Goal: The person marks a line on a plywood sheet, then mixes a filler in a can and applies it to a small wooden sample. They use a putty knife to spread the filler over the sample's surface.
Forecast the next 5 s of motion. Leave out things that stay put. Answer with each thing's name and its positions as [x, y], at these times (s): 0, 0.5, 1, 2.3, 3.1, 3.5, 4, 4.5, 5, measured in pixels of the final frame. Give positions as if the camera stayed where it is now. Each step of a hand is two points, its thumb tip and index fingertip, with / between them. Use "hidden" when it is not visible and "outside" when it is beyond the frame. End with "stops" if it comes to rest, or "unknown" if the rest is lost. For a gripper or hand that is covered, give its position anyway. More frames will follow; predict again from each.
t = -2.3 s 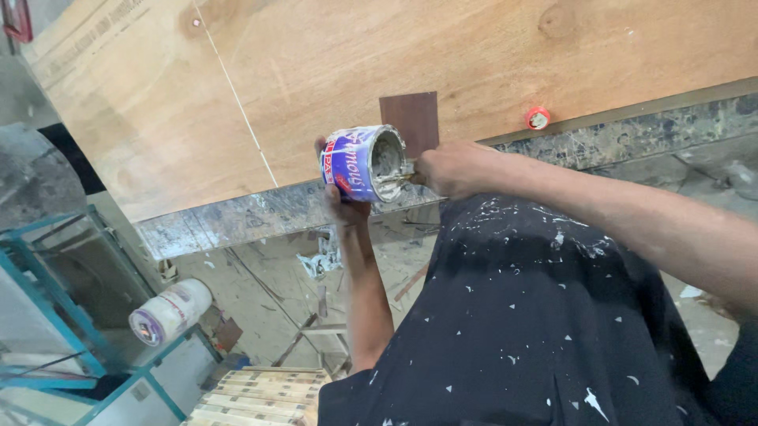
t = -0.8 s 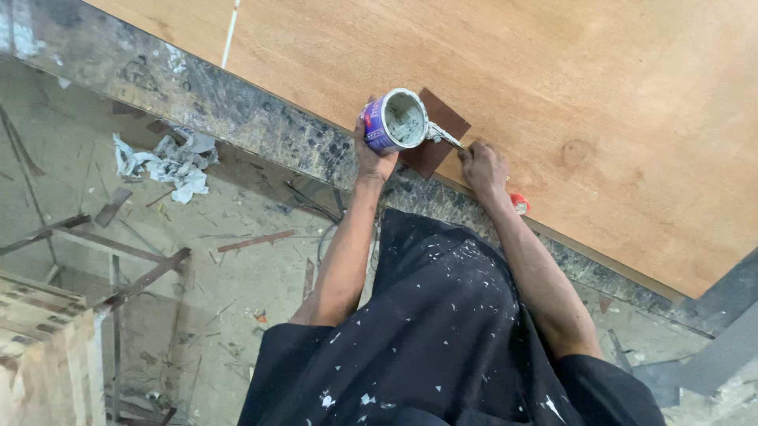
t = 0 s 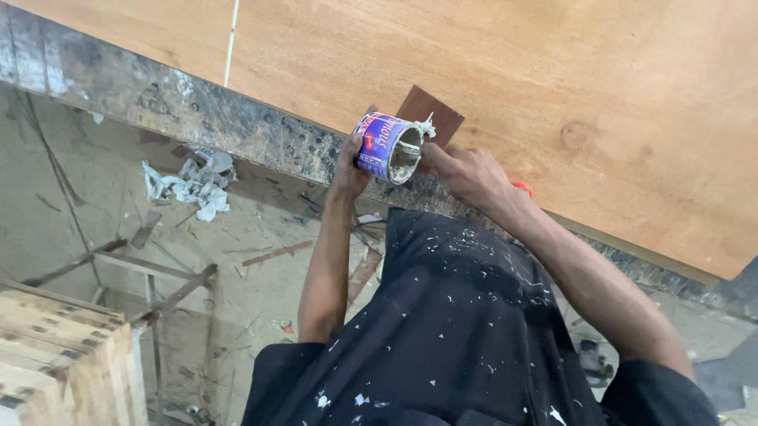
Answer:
purple filler can: [387, 148] [371, 141] [372, 140] [382, 125] [378, 138] [406, 147] [494, 184] [605, 230] [738, 281]
long yellow stirring stick: [413, 150] [440, 152] hidden [456, 131] [475, 140] [482, 220] [583, 249] outside outside
left hand: [357, 130]/[376, 107] [348, 126]/[365, 101] [357, 121]/[372, 95] [334, 111]/[368, 92] [330, 120]/[367, 92] [364, 123]/[409, 101] [487, 151]/[513, 159] [510, 182]/[513, 179] [484, 196]/[489, 168]
right hand: [443, 167]/[432, 149] [432, 163]/[418, 145] [427, 177]/[418, 166] [453, 132]/[450, 124] [480, 152]/[483, 144] [479, 215]/[469, 190] [482, 218]/[529, 180] [618, 245]/[643, 233] [723, 274]/outside

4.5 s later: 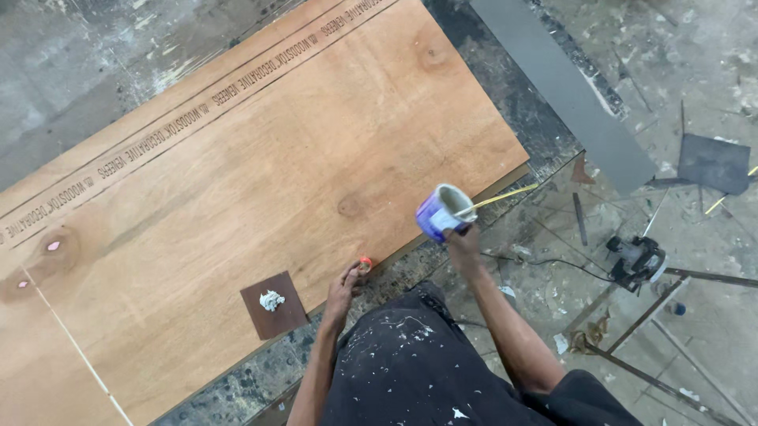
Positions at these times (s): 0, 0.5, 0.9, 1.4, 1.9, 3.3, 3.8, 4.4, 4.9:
purple filler can: [445, 214] [541, 144] stops
long yellow stirring stick: [495, 199] [562, 134] stops
small red hardener tube: [365, 264] [365, 264] [358, 272] [341, 292] [313, 285] [292, 282] [304, 301] [314, 296] [316, 297]
left hand: [356, 265]/[364, 257] [357, 289]/[340, 271] [367, 276]/[354, 257] [350, 295]/[338, 282] [324, 286]/[310, 280] [308, 283]/[291, 274] [311, 304]/[305, 299] [323, 303]/[313, 298] [319, 305]/[311, 301]
right hand: [440, 225]/[447, 201] [525, 156]/[576, 136] [501, 195]/[513, 187] [548, 216]/[507, 208] [462, 240]/[466, 231] [442, 270]/[442, 266] [415, 268]/[416, 263] [333, 297]/[329, 282] [347, 294]/[339, 292]

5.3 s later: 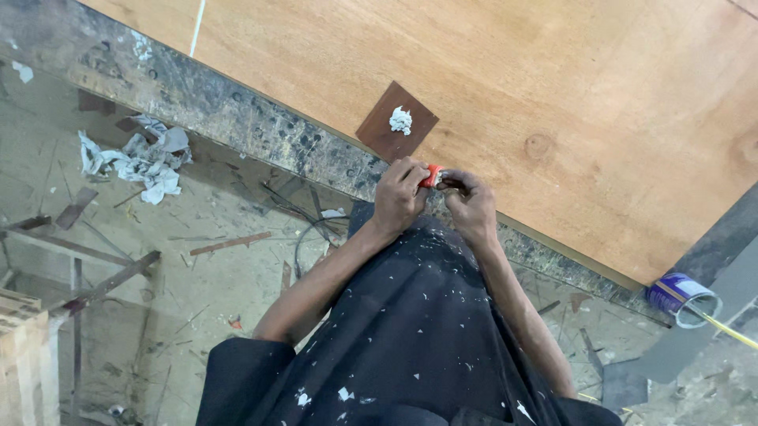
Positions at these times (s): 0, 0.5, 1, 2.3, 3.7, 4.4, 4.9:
small red hardener tube: [431, 176] [434, 179] [371, 153] [396, 155] [389, 155] [310, 159] hidden
small dark metal putty blade: hidden hidden hidden hidden [598, 111] [609, 104] [611, 122]
left hand: [427, 184]/[427, 174] [428, 188]/[430, 179] [385, 151]/[378, 143] [400, 160]/[395, 153] [399, 154]/[389, 142] [311, 160]/[298, 161] [350, 108]/[336, 103]
right hand: [453, 195]/[444, 177] [449, 200]/[441, 189] [422, 144]/[417, 144] [416, 165]/[412, 154] [428, 153]/[421, 119] [588, 109]/[630, 70] [582, 129]/[614, 113]

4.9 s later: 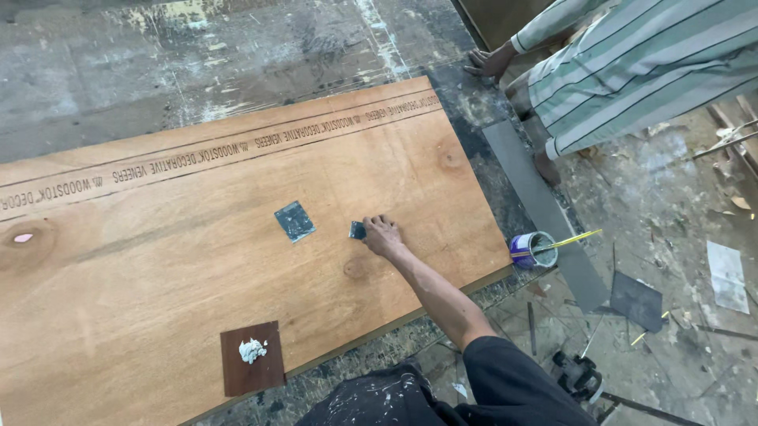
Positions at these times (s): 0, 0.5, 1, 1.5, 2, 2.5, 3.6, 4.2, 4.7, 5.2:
small dark metal putty blade: [359, 230] [351, 249] [356, 258] [362, 283] [364, 282] [360, 285] [373, 318] [326, 329] [333, 345] [286, 336]
left hand: [207, 378]/[192, 387] outside/[138, 415] outside/[167, 408] [210, 401]/[232, 372] [212, 384]/[236, 357] [221, 374]/[244, 349] [231, 375]/[254, 350] [226, 383]/[257, 341] [227, 384]/[228, 365] [237, 361]/[205, 343]
right hand: [359, 240]/[363, 219] [353, 254]/[353, 227] [357, 264]/[349, 232] [369, 288]/[357, 257] [366, 291]/[366, 266] [363, 292]/[361, 263] [378, 324]/[368, 290] [333, 321]/[327, 311] [344, 335]/[337, 325] [294, 331]/[286, 312]

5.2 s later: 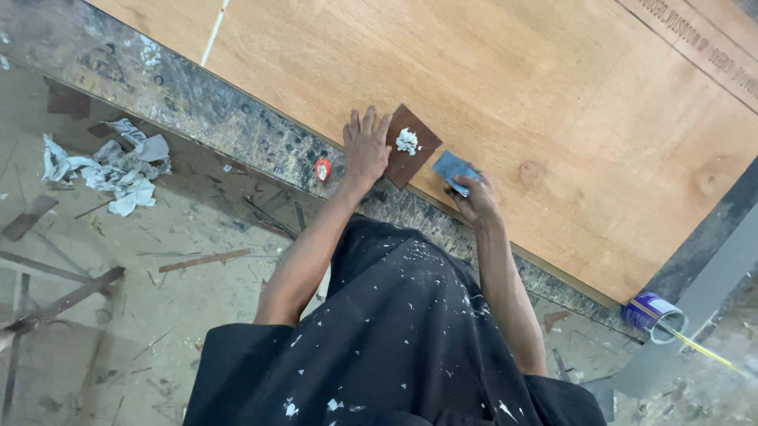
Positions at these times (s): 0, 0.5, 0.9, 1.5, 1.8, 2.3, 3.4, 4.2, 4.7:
small dark metal putty blade: [456, 172] [428, 152] [405, 156] [408, 156] [408, 143] [408, 166] [406, 148] [403, 151] [415, 166]
left hand: [395, 146]/[392, 107] [384, 151]/[395, 112] [387, 151]/[393, 110] [393, 161]/[396, 114] [393, 164]/[393, 116] [393, 171]/[395, 117] [388, 165]/[397, 116] [394, 175]/[397, 122] [390, 167]/[397, 122]
right hand: [454, 172]/[459, 152] [420, 151]/[418, 135] [389, 166]/[393, 149] [394, 163]/[396, 146] [403, 151]/[403, 128] [407, 168]/[401, 156] [404, 156]/[395, 137] [402, 149]/[397, 142] [420, 168]/[408, 163]

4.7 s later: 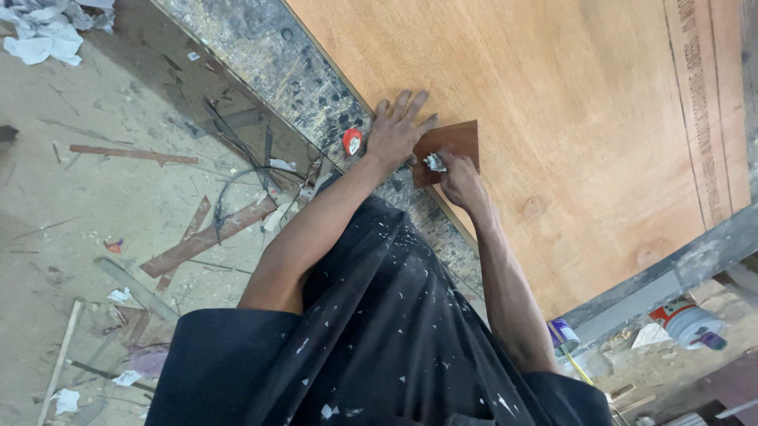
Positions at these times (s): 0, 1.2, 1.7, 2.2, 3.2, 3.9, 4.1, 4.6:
small dark metal putty blade: [438, 162] [450, 154] [453, 149] [453, 141] [442, 148] [448, 148] [431, 164] [456, 147]
brown square wood sample: [448, 153] [457, 135] [457, 135] [458, 133] [456, 140] stops
left hand: [413, 153]/[441, 112] [429, 139]/[450, 113] [429, 144]/[447, 114] [427, 147]/[447, 114] [430, 138]/[449, 111] [428, 142]/[449, 114] stops
right hand: [443, 167]/[432, 155] [451, 161]/[442, 145] [446, 161]/[439, 151] [436, 147]/[451, 127] [447, 155]/[437, 148] [427, 147]/[440, 133] [429, 163]/[430, 148] [452, 159]/[442, 146]

